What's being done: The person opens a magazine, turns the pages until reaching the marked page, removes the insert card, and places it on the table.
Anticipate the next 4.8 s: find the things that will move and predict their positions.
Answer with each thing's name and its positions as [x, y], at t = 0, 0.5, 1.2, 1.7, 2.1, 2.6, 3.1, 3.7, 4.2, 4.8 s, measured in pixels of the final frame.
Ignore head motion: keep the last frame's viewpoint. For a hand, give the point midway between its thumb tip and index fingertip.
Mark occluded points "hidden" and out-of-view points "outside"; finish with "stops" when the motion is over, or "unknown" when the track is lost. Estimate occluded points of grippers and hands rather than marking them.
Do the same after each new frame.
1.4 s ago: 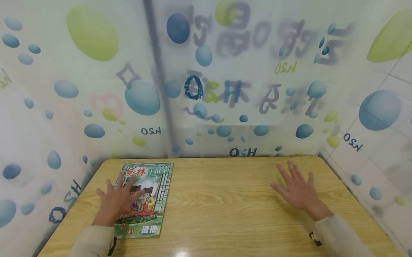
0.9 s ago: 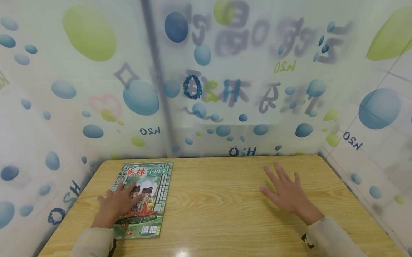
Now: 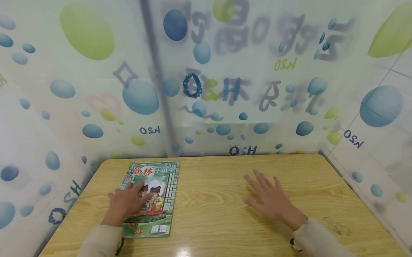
green illustrated magazine: [150, 198] [157, 200] [166, 200] [171, 199] [176, 199] [181, 200] [187, 199] [202, 195] [214, 196] [218, 196]
left hand: [145, 188] [151, 190] [160, 190] [165, 190] [170, 190] [175, 190] [179, 193] [190, 203] [197, 210] [203, 212]
right hand: [242, 186] [236, 190] [224, 195] [211, 199] [200, 206] [195, 215] [203, 214] [223, 211] [236, 211] [241, 211]

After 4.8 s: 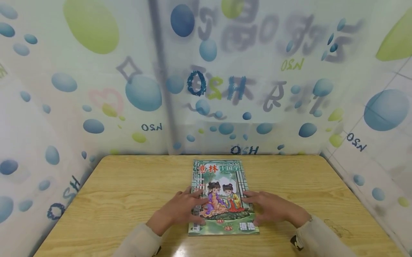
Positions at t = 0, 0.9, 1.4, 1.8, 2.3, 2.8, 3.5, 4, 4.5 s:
left hand: [204, 211] [216, 220] [221, 224] [221, 226] [222, 226] [222, 225] [222, 221] [225, 211] [209, 198]
right hand: [243, 212] [244, 216] [244, 216] [243, 216] [242, 215] [241, 213] [244, 208] [246, 193] [240, 217]

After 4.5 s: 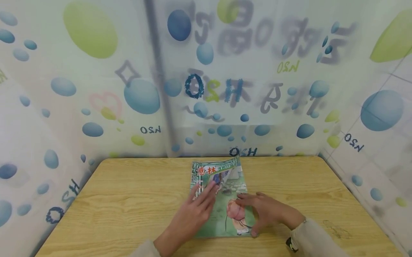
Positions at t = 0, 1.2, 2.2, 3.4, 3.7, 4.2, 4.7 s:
green illustrated magazine: [219, 198] [215, 198] [211, 198] stops
left hand: [207, 199] [192, 206] [194, 205] [202, 214] [201, 215] [199, 214] [202, 198]

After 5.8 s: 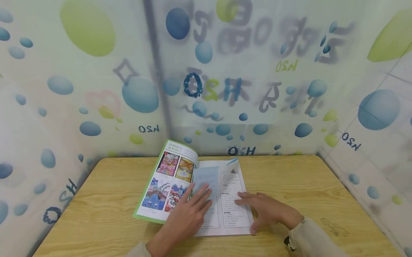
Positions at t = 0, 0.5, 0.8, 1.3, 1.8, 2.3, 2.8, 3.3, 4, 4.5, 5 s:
left hand: [204, 207] [198, 212] [195, 213] [193, 212] [192, 209] [193, 209] [193, 209] [197, 210] [205, 216] [203, 214] [205, 209]
right hand: [239, 217] [238, 217] [238, 217] [238, 217] [238, 217] [237, 217] [237, 216] [235, 215] [234, 212] [235, 211] [244, 197]

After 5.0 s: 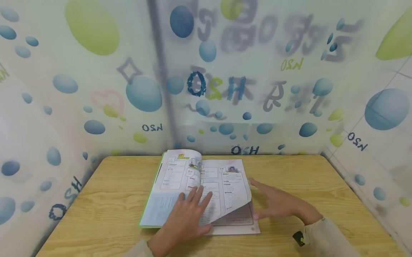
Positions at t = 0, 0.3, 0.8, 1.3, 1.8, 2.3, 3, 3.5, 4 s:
left hand: [208, 208] [210, 200] [209, 203] [202, 210] [198, 210] [199, 211] [195, 211] [194, 209] [202, 215]
right hand: [247, 196] [248, 198] [241, 217] stops

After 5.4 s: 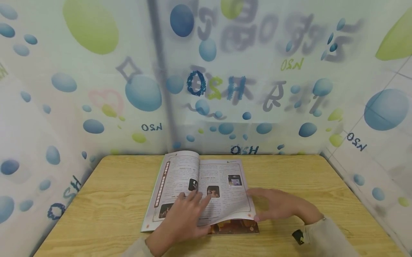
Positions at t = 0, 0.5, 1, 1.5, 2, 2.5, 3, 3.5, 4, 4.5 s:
left hand: [208, 210] [215, 209] [212, 211] [208, 214] [202, 211] [196, 209] [195, 206] [194, 205] [194, 205] [209, 211]
right hand: [247, 204] [250, 198] [242, 214] stops

